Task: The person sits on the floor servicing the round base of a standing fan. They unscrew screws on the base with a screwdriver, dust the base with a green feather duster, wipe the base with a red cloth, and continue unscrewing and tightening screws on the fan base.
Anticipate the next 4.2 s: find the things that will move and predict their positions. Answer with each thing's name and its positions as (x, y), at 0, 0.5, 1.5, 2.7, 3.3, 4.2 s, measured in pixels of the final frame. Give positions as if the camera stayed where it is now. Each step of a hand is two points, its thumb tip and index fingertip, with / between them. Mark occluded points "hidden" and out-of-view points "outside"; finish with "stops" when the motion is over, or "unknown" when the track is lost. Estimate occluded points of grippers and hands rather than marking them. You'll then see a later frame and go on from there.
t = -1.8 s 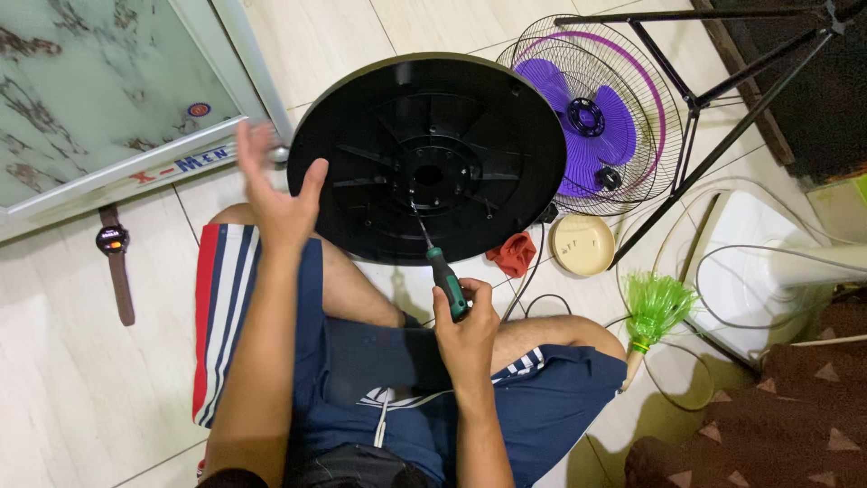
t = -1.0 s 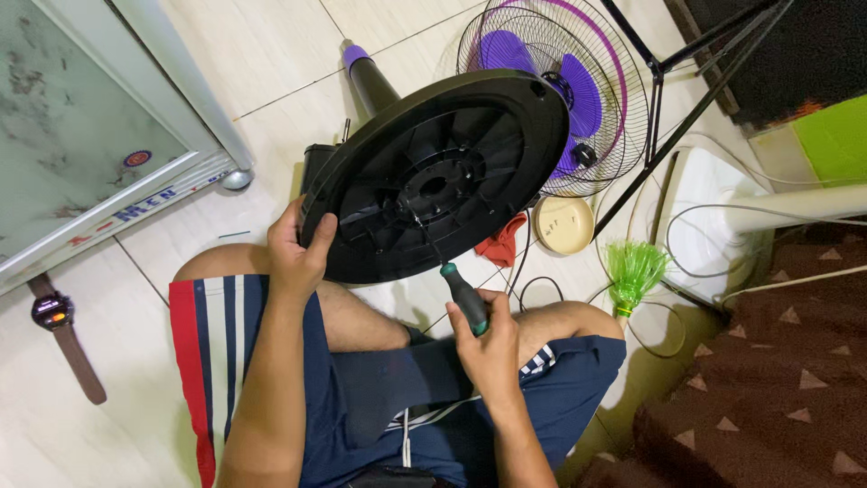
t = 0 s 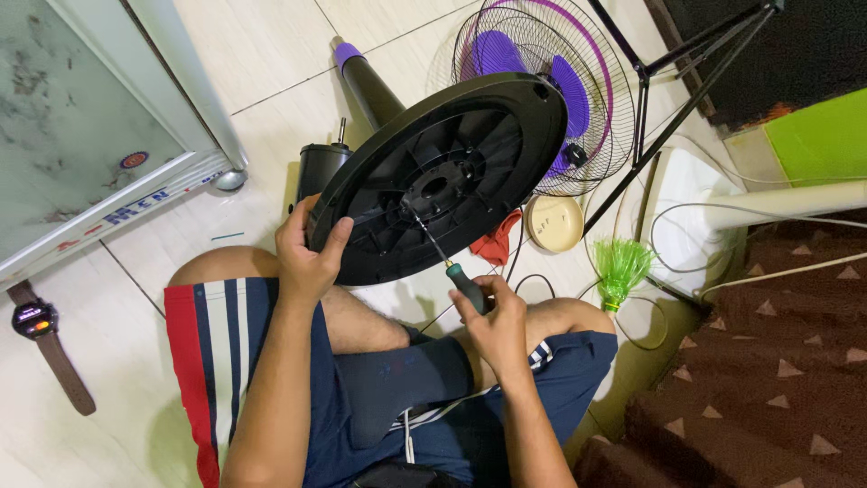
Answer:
round black fan base with pole: (435, 180) (437, 179) (455, 176) (458, 178) (456, 181) (449, 178)
green and black screwdriver: (455, 274) (456, 271) (467, 257) (477, 256) (477, 266) (464, 257)
small metal screw: (408, 205) (409, 202) (431, 205) (431, 205) (429, 208) (420, 204)
left hand: (349, 217)/(331, 197) (354, 217)/(337, 199) (370, 214)/(358, 197) (372, 220)/(364, 204) (372, 225)/(363, 209) (363, 220)/(354, 202)
right hand: (458, 293)/(473, 287) (457, 287)/(474, 284) (465, 270)/(475, 267) (479, 273)/(486, 259) (476, 274)/(477, 278) (461, 268)/(466, 252)

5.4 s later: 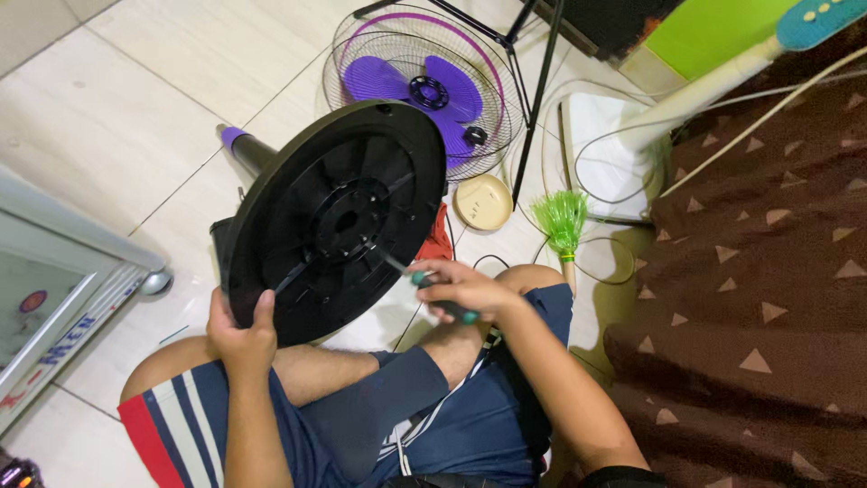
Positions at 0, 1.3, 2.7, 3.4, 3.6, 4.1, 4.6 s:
round black fan base with pole: (339, 221) (321, 231) (330, 213) (311, 215) stops
green and black screwdriver: (421, 279) (489, 233) (397, 247) (411, 306) (398, 314) (391, 332) (384, 330)
small metal screw: hidden hidden (335, 203) (340, 266) (332, 273) (308, 285) (308, 281)
left hand: (269, 291)/(246, 283) (244, 305)/(224, 287) (260, 280)/(245, 261) (326, 263)/(341, 253) (322, 274)/(333, 261) (296, 284)/(303, 263) (298, 284)/(304, 264)
right hand: (422, 294)/(408, 272) (487, 242)/(492, 228) (405, 266)/(398, 237) (422, 331)/(415, 297) (408, 338)/(401, 304) (401, 356)/(397, 321) (394, 356)/(390, 320)

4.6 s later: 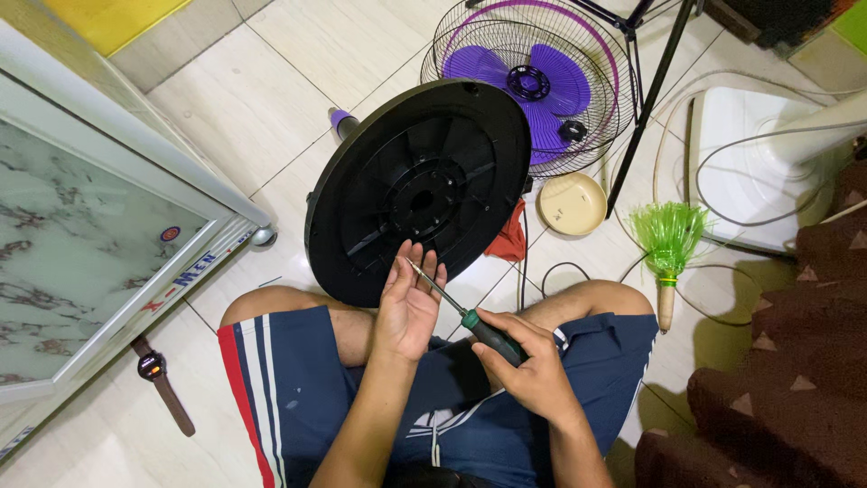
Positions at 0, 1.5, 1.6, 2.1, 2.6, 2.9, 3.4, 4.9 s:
round black fan base with pole: (419, 194) (419, 194) (419, 194) (419, 194) (419, 194) (430, 202) (435, 199) (399, 186)
green and black screwdriver: (471, 320) (467, 321) (466, 316) (456, 288) (459, 284) (463, 281) (482, 276) (415, 230)
small metal screw: (409, 260) (420, 269) (421, 264) (414, 235) (414, 233) (418, 235) (431, 228) hidden
left hand: (401, 261)/(408, 244) (412, 262)/(423, 255) (414, 260)/(428, 255) (409, 288)/(405, 270) (353, 294)/(325, 280) (371, 276)/(357, 267) (375, 277)/(371, 268) (390, 294)/(377, 284)
right hand: (477, 348)/(479, 312) (470, 345)/(474, 314) (467, 339)/(471, 310) (456, 308)/(462, 282) (458, 302)/(464, 275) (466, 307)/(470, 274) (496, 286)/(488, 278) (416, 239)/(433, 235)

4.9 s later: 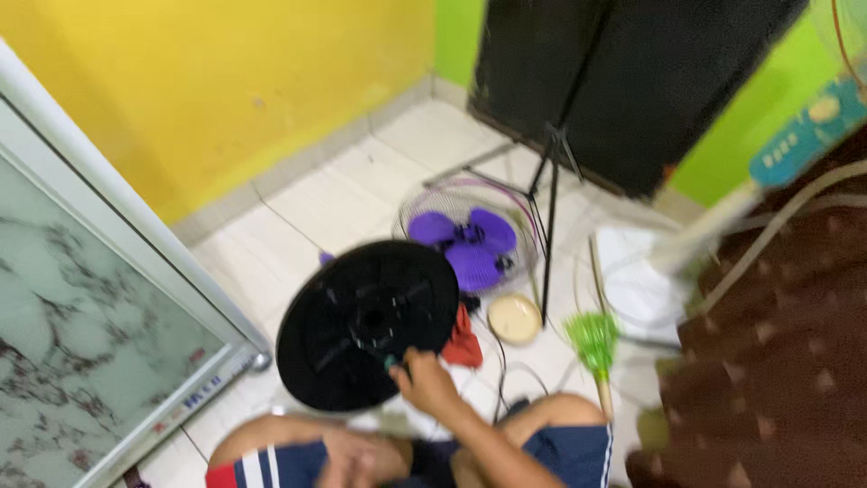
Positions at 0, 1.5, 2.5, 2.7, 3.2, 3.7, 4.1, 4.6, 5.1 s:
round black fan base with pole: (370, 325) (370, 325) (370, 325) (365, 314) (358, 314) (360, 304) stops
green and black screwdriver: (392, 362) (408, 339) (404, 341) (408, 344) (381, 371) (382, 348) (394, 344) (389, 366) (390, 366)
small metal screw: hidden hidden hidden hidden (347, 339) (347, 322) (358, 321) (353, 332) (352, 333)
left hand: (368, 427)/(355, 418) (553, 353)/(556, 356) (328, 385)/(322, 387) (341, 352)/(323, 338) (290, 350)/(288, 346) (299, 334)/(295, 328) (311, 335)/(304, 327) (304, 347)/(298, 343) (303, 350)/(296, 345)
right hand: (392, 370)/(407, 365) (405, 350)/(418, 342) (405, 345)/(416, 341) (407, 346)/(417, 340) (388, 392)/(401, 376) (387, 364)/(400, 351) (396, 360)/(417, 342) (389, 386)/(409, 370) (389, 384)/(412, 371)

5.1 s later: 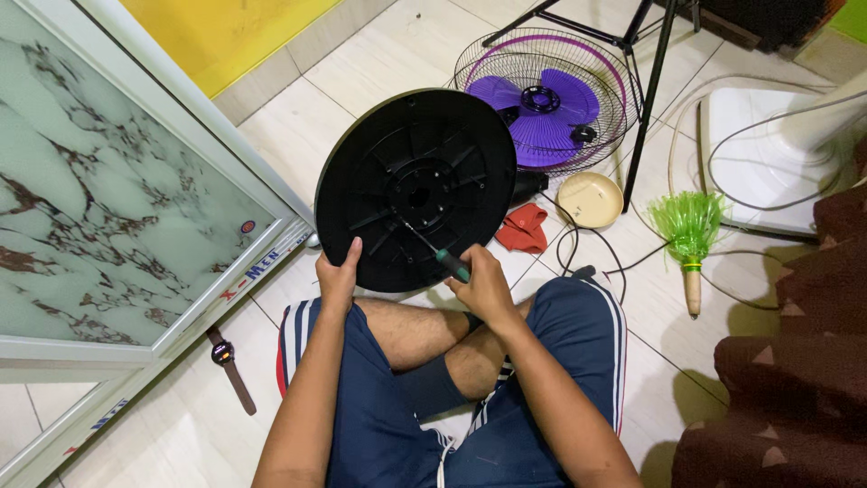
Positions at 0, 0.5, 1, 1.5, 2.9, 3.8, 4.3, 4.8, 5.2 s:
green and black screwdriver: (444, 258) (446, 254) (444, 249) (443, 248) (446, 249) (440, 251) (610, 225) (604, 241) (621, 237)
left hand: (358, 240)/(351, 236) (359, 240)/(352, 235) (368, 249)/(357, 242) (369, 251)/(357, 244) (369, 254)/(356, 247) (364, 255)/(351, 246) (368, 263)/(356, 256) stops
right hand: (444, 275)/(467, 263) (447, 273)/(466, 256) (444, 259)/(463, 255) (448, 251)/(460, 254) (451, 262)/(462, 260) (441, 257)/(450, 258) (608, 235)/(624, 233) (599, 248)/(612, 244) (618, 244)/(633, 244)

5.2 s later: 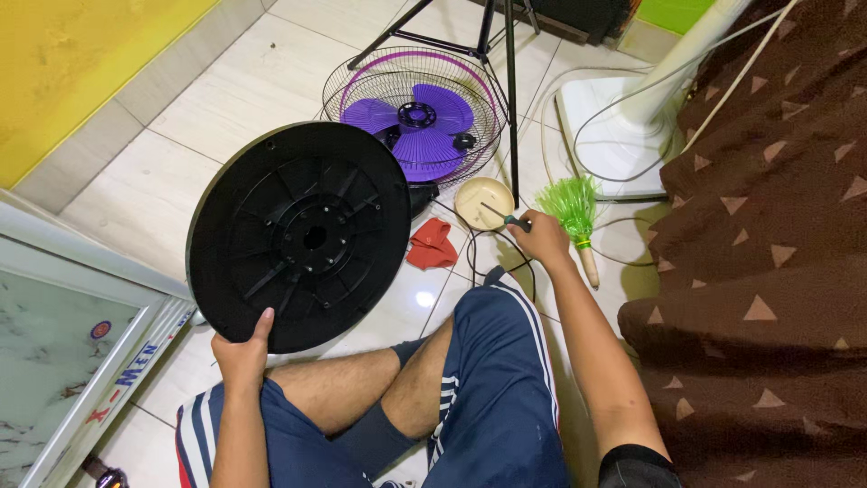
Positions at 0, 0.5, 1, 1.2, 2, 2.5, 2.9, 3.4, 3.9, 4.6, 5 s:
round black fan base with pole: (301, 237) (312, 231) (321, 215) (321, 215) (321, 215) (321, 215) (321, 215) (321, 215) (321, 215) (332, 214) (329, 216)
green and black screwdriver: (511, 221) (513, 208) (482, 255) (477, 288) (470, 317) (468, 321) (464, 323) (448, 326) (415, 330) (395, 267) (375, 271)
small metal screw: (482, 203) (472, 186) (404, 229) (393, 263) (379, 298) (374, 298) (371, 300) (364, 296) (350, 281) (338, 234) (318, 241)
left hand: (269, 312)/(253, 311) (281, 299)/(256, 290) (352, 280)/(369, 263) (344, 280)/(381, 260) (369, 294)/(369, 280) (363, 298)/(363, 284) (363, 298)/(361, 286) (357, 297)/(354, 286) (360, 292)/(358, 280) (309, 294)/(278, 288) (294, 304)/(282, 292)
right hand: (509, 228)/(522, 224) (518, 216)/(524, 213) (499, 272)/(493, 257) (497, 307)/(489, 287) (487, 339)/(484, 311) (485, 344)/(482, 315) (482, 345)/(478, 316) (464, 349)/(466, 320) (425, 356)/(428, 332) (402, 282)/(406, 267) (384, 289)/(387, 272)

